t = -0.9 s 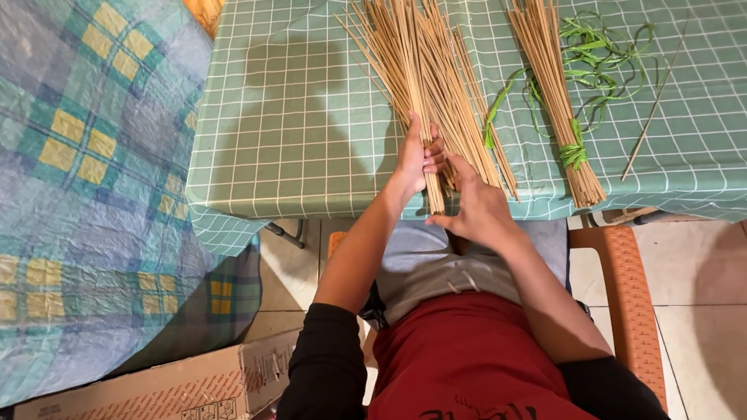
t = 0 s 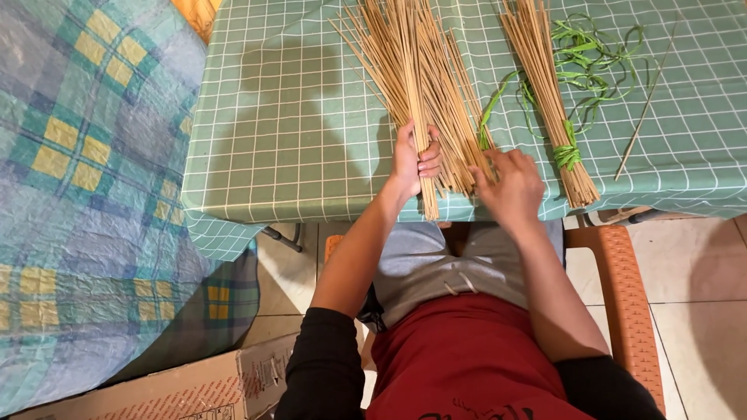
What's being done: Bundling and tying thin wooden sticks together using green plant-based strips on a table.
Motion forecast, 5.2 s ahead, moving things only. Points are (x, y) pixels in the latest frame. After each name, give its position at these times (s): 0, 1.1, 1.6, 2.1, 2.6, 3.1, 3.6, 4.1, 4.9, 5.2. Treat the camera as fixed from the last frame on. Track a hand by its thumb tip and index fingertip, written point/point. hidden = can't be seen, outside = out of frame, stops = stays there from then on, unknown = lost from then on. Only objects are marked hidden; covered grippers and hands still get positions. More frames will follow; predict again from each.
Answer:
left hand: (409, 118)/(434, 134) (414, 119)/(438, 134) (425, 116)/(438, 134) (441, 128)/(434, 139) (416, 112)/(428, 138) (428, 112)/(433, 141) (408, 113)/(426, 143) (410, 115)/(427, 143) (440, 122)/(445, 114) (427, 119)/(443, 122)
right hand: (471, 170)/(485, 157) (483, 174)/(478, 175) (432, 199)/(433, 201) (432, 199)/(436, 201) (424, 222)/(436, 201) (424, 224)/(427, 188) (415, 229)/(413, 186) (407, 214)/(416, 222) (421, 197)/(428, 207) (416, 220)/(414, 206)

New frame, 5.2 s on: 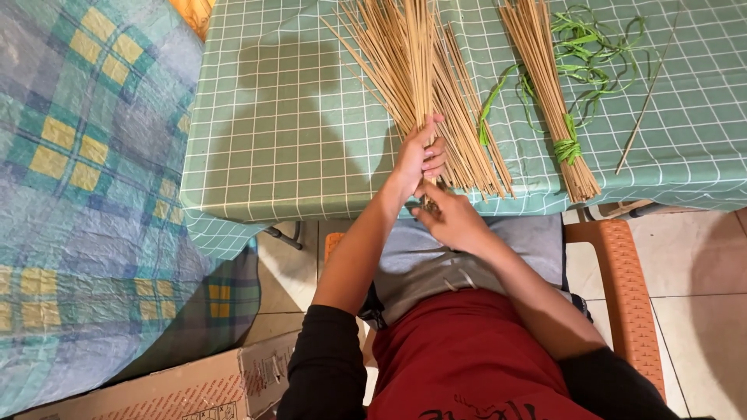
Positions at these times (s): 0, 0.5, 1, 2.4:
left hand: (426, 115)/(442, 118) (408, 112)/(434, 125) (408, 113)/(433, 128) (417, 109)/(440, 124)
right hand: (416, 217)/(414, 202) (491, 160)/(502, 151) (515, 155)/(515, 152) (445, 187)/(437, 149)

